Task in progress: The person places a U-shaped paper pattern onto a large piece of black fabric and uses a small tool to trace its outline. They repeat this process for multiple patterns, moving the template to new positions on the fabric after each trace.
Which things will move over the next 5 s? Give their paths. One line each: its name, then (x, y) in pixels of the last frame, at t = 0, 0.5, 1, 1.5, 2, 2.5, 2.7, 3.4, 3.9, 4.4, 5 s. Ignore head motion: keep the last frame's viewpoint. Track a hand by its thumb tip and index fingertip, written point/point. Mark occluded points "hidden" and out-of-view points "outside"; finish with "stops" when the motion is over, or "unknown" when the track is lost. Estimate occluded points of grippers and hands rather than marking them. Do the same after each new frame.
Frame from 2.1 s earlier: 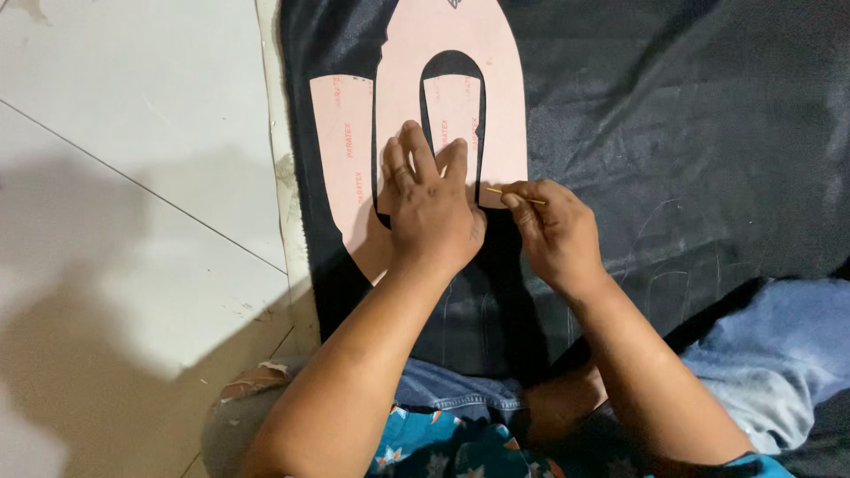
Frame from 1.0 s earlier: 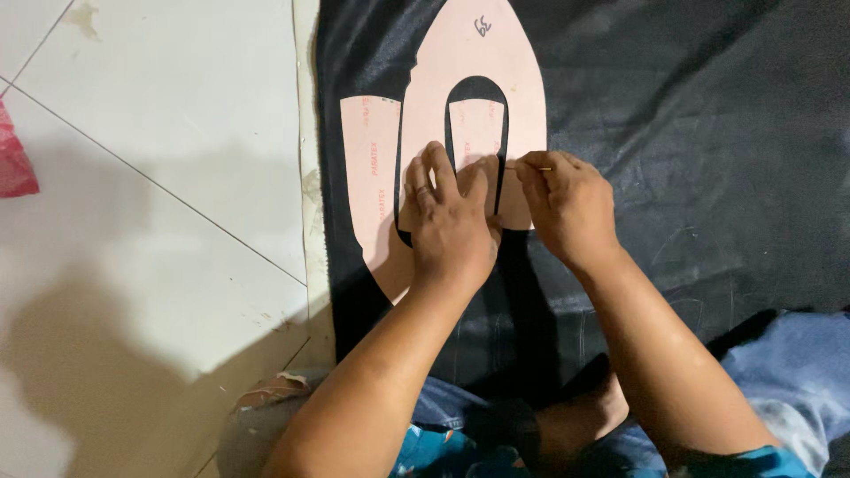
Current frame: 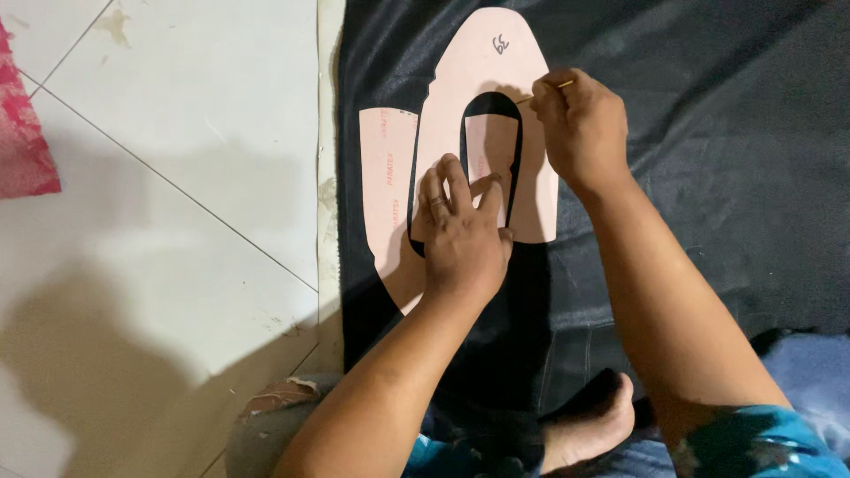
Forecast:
thin yellow tracing pen: (545, 93) (523, 78) (503, 110) (483, 143) (495, 224) (491, 204) (494, 208) (495, 235) (491, 244) (482, 246) (454, 249)
left hand: (509, 234)/(493, 180) (506, 229)/(494, 175) (502, 224)/(492, 167) (451, 193)/(452, 161) (446, 162)/(449, 155) (448, 146)/(450, 153) (452, 145)/(452, 157) (455, 141)/(455, 152) (454, 144)/(457, 162) (457, 139)/(451, 152) (455, 138)/(454, 149)
right hand: (539, 86)/(541, 86) (511, 74)/(516, 68) (479, 91)/(482, 90) (472, 145)/(473, 135) (483, 225)/(479, 212) (481, 208)/(481, 199) (482, 212)/(483, 203) (490, 242)/(492, 235) (484, 249)/(486, 241) (476, 253)/(477, 243) (443, 256)/(440, 244)

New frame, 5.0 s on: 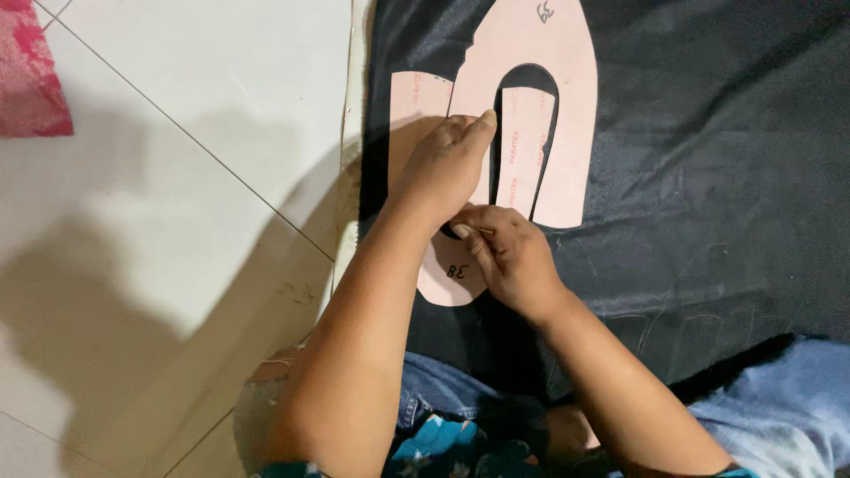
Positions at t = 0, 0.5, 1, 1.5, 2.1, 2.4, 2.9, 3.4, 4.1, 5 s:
pink U-shaped paper pattern marked 39: (531, 52) (531, 52) (531, 52) (531, 52) (531, 52) (531, 52) (531, 52) (531, 52) (531, 51) (735, 120)
pink U-shaped paper pattern marked 38: (454, 251) (454, 251) (454, 251) (454, 251) (454, 251) (454, 251) (454, 251) (454, 251) (454, 251) (443, 230)
thin yellow tracing pen: (473, 228) (503, 226) (513, 228) (481, 229) (521, 190) (503, 146) (456, 190) (455, 198) (611, 62) hidden
left hand: (487, 111)/(481, 125) (490, 117)/(483, 135) (489, 118)/(482, 136) (490, 113)/(482, 132) (490, 121)/(488, 138) (537, 205)/(512, 158) (538, 218)/(513, 170) (535, 219)/(509, 167) (492, 168)/(471, 142) (418, 210)/(363, 182)
right hand: (461, 234)/(460, 222) (498, 232)/(499, 218) (506, 235)/(505, 222) (472, 236)/(471, 223) (510, 192)/(512, 183) (502, 147)/(503, 139) (453, 201)/(450, 188) (448, 210)/(443, 205) (595, 75)/(583, 50) (624, 233)/(618, 232)

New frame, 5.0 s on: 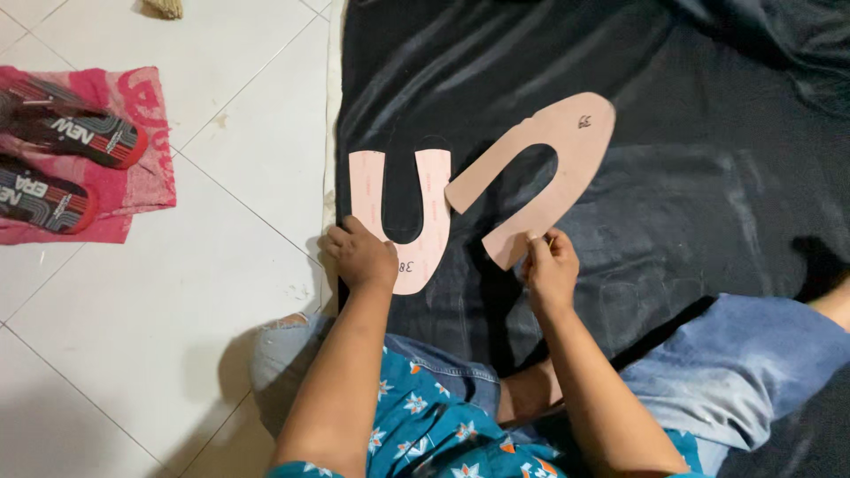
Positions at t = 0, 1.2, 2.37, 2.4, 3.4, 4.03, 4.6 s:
pink U-shaped paper pattern marked 39: (555, 138) (463, 319) (403, 262) (402, 262) (404, 260) (406, 253) (406, 252)
pink U-shaped paper pattern marked 38: (405, 252) (286, 238) stops
left hand: (390, 247)/(349, 232) (262, 252)/(258, 231) (361, 241)/(352, 237) (363, 242)/(352, 234) (366, 253)/(349, 222) (369, 244)/(353, 217) (370, 242)/(355, 219)
right hand: (532, 231)/(531, 233) (489, 309)/(498, 289) (446, 246)/(452, 217) (446, 245)/(452, 217) (453, 265)/(452, 226) (475, 247)/(460, 215) (465, 260)/(455, 226)

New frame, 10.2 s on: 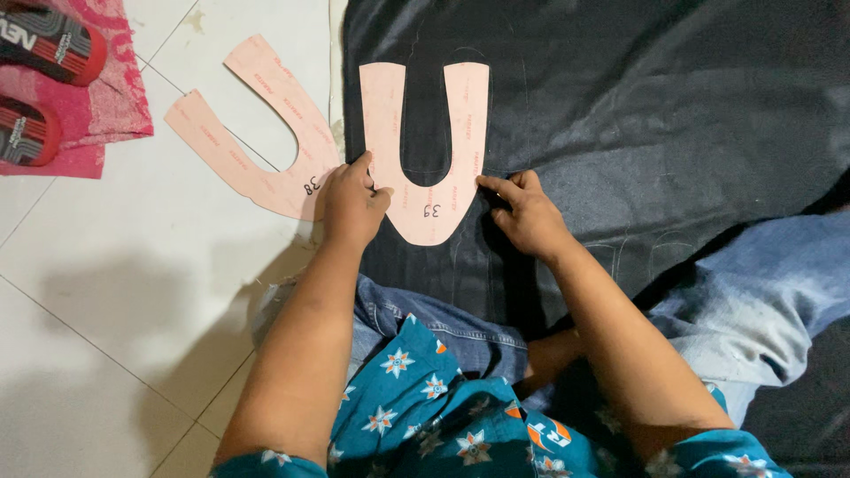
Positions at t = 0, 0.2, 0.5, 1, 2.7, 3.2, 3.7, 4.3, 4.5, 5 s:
pink U-shaped paper pattern marked 39: (425, 194) (426, 194) (425, 195) (424, 201) (426, 196) (426, 196) (426, 196) (426, 196) (426, 196) (441, 201)
thin yellow tracing pen: hidden hidden hidden hidden hidden hidden hidden (543, 209) (512, 173) (408, 140)
left hand: (388, 192)/(369, 151) (389, 192)/(369, 150) (386, 195)/(375, 157) (403, 202)/(378, 157) (414, 206)/(378, 155) (414, 206)/(377, 154) (414, 207)/(378, 154) (415, 206)/(381, 154) (416, 207)/(383, 154) (419, 207)/(400, 186)
right hand: (496, 214)/(482, 179) (494, 215)/(483, 179) (485, 210)/(482, 178) (473, 165)/(485, 125) unknown

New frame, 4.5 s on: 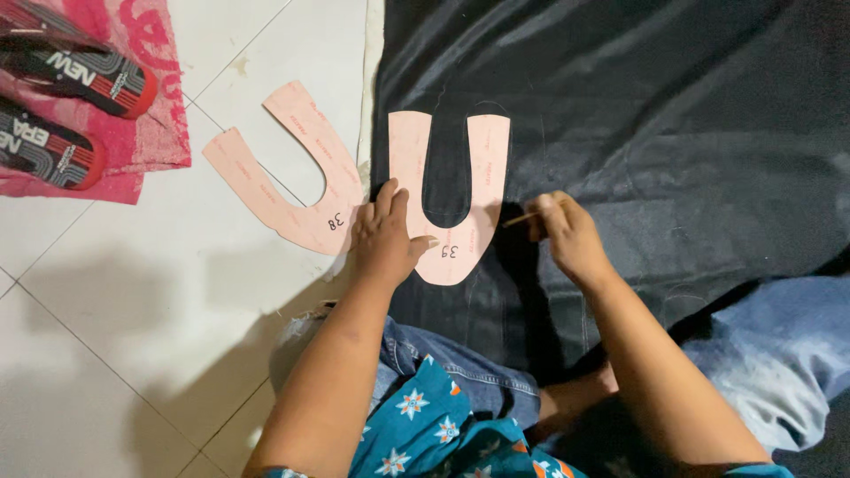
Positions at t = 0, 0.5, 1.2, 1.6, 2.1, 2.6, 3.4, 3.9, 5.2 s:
thin yellow tracing pen: (526, 216) (429, 181) (490, 158) (514, 206) (510, 208) (508, 208) (509, 206) (552, 208) (456, 220)
left hand: (432, 244)/(403, 193) (434, 243)/(416, 221) (431, 233)/(419, 202) (412, 225)/(400, 180) (404, 220)/(395, 179) (403, 220)/(395, 178) (422, 234)/(407, 184) (439, 251)/(402, 185) (435, 251)/(407, 183)
right hand: (542, 198)/(528, 210) (419, 189)/(422, 189) (489, 165)/(476, 154) (502, 239)/(513, 189) (497, 240)/(507, 190) (496, 240)/(505, 190) (499, 236)/(507, 193) (560, 199)/(550, 201) (452, 226)/(450, 219)

